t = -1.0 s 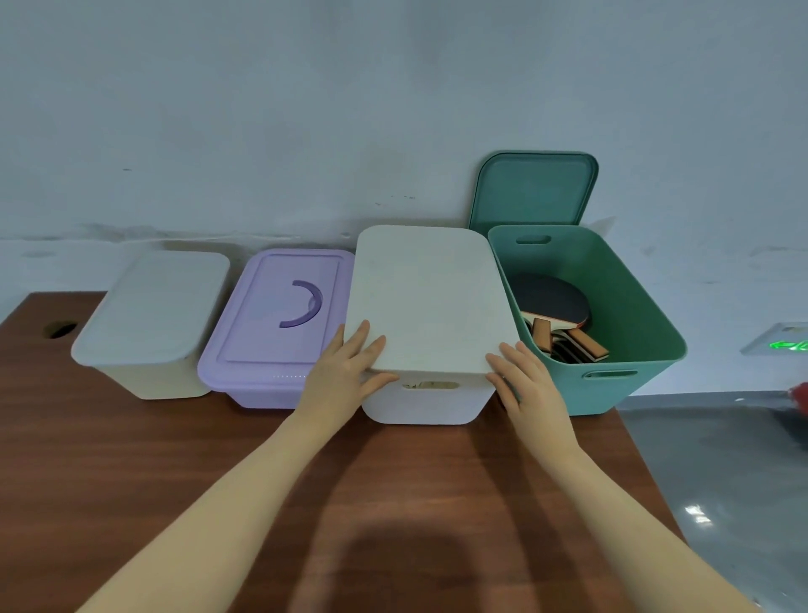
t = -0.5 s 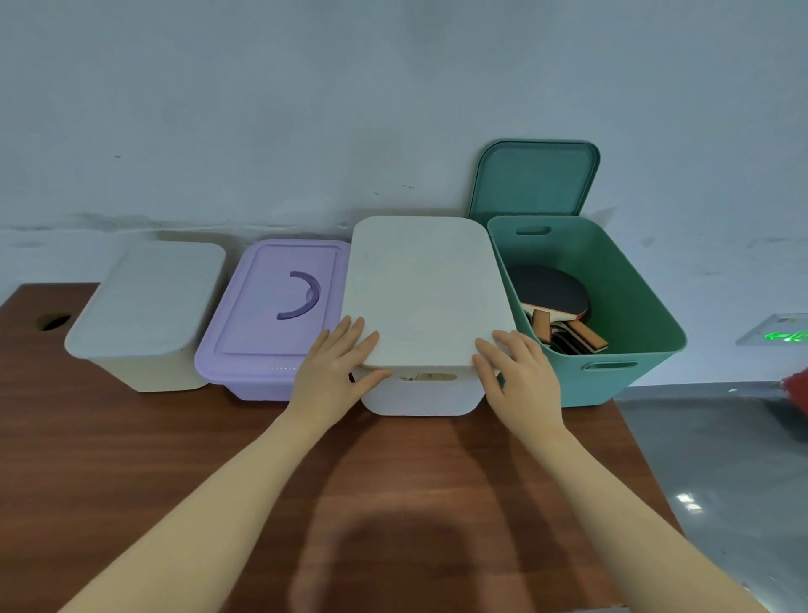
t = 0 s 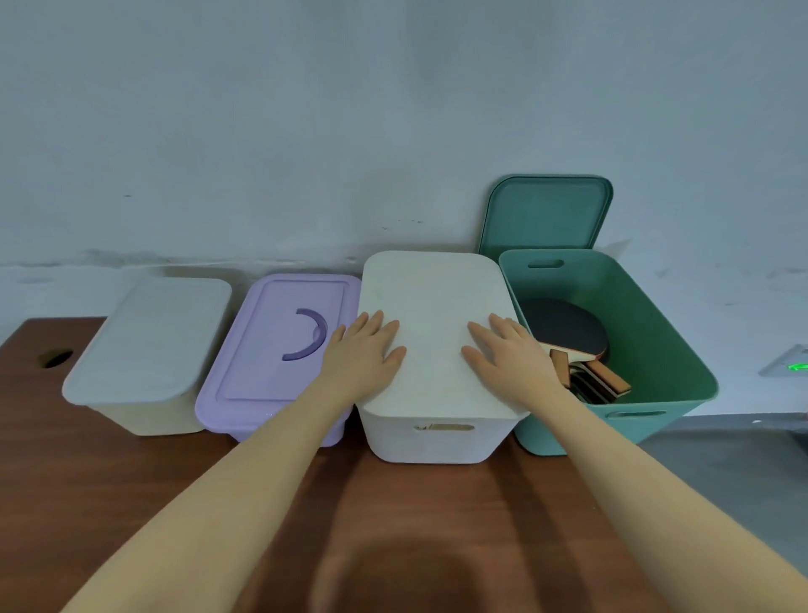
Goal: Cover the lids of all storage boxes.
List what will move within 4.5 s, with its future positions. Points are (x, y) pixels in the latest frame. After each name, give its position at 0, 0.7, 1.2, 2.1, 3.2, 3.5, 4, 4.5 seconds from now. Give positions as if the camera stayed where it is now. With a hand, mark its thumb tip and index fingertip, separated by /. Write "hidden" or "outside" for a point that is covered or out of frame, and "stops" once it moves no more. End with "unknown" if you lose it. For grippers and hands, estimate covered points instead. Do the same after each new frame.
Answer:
green box lid: (547, 215) (547, 215) (547, 215) (548, 212) (646, 257) (626, 310) (605, 324) (601, 324)
left hand: (400, 344)/(394, 314) (400, 295)/(383, 267) (406, 279)/(394, 254) (538, 205)/(514, 172) (641, 266)/(604, 243) (631, 370)/(595, 353) (601, 411)/(585, 393) (591, 421)/(583, 401)
right hand: (468, 345)/(473, 319) (446, 295)/(453, 271) (463, 283)/(464, 265) (585, 219)/(610, 174) (729, 281)/(741, 234) (712, 369)/(698, 340) (680, 402)/(676, 376) (687, 408)/(672, 387)

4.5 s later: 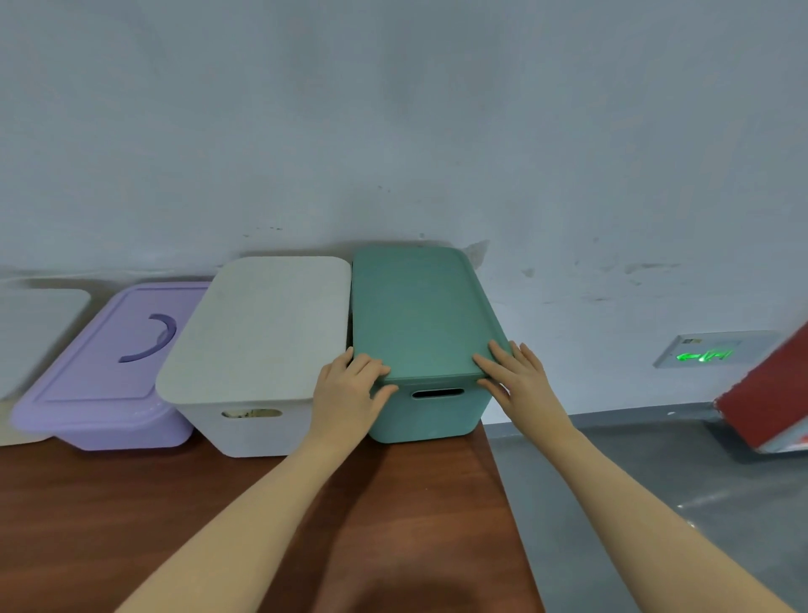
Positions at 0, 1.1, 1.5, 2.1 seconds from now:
green box lid: (423, 313) (421, 320) (422, 331) (424, 331)
left hand: (391, 400)/(382, 382) (394, 303)/(376, 287) (392, 278)/(377, 256) (395, 280)/(379, 256)
right hand: (483, 384)/(479, 367) (441, 298)/(446, 280) (434, 274)/(442, 254) (435, 277)/(445, 258)

